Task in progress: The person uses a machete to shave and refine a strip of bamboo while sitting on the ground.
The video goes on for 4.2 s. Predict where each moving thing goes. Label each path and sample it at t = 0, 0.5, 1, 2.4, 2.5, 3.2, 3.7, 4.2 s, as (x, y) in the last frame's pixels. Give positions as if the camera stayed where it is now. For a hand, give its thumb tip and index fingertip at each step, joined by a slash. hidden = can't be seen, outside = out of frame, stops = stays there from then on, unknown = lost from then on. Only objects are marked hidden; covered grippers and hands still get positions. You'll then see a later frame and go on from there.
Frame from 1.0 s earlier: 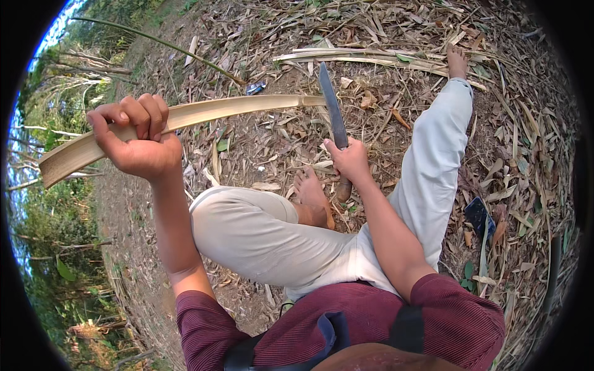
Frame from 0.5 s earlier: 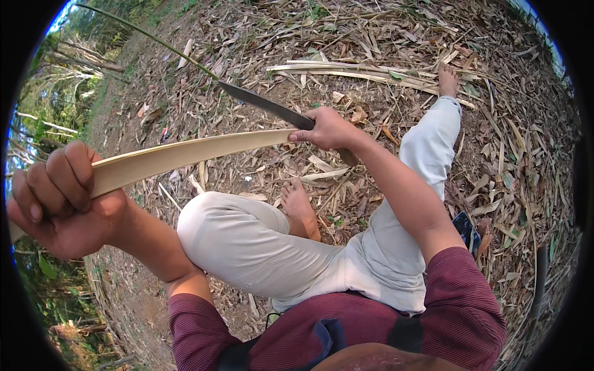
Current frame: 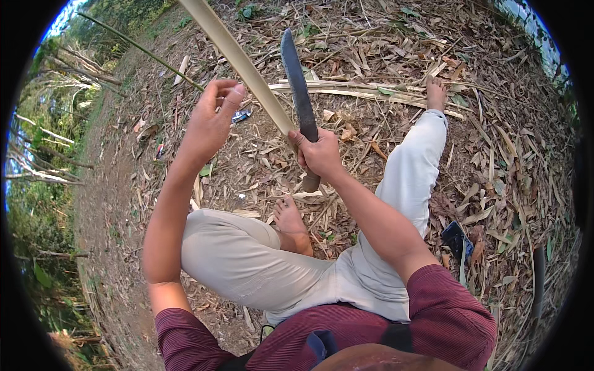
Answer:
long split bamboo strip: (255, 83) (310, 90) (351, 95) (231, 117) (205, 122) (200, 129) (205, 131) (210, 135)
machete with wooden handle: (303, 109) (309, 109) (339, 106) (297, 220) (295, 234) (382, 100) (316, 117) (335, 118)
left hand: (239, 90)/(236, 87) (287, 146)/(280, 134) (310, 170)/(296, 163) (133, 86)/(168, 86) (126, 90)/(156, 99) (140, 64)/(159, 88) (157, 56)/(166, 91) (163, 56)/(168, 100)
right hand: (292, 134)/(297, 146) (292, 129)/(292, 137) (323, 107)/(323, 117) (290, 227)/(290, 234) (300, 247)/(310, 255) (350, 163)/(337, 170) (318, 185)/(319, 189) (322, 183)/(320, 184)

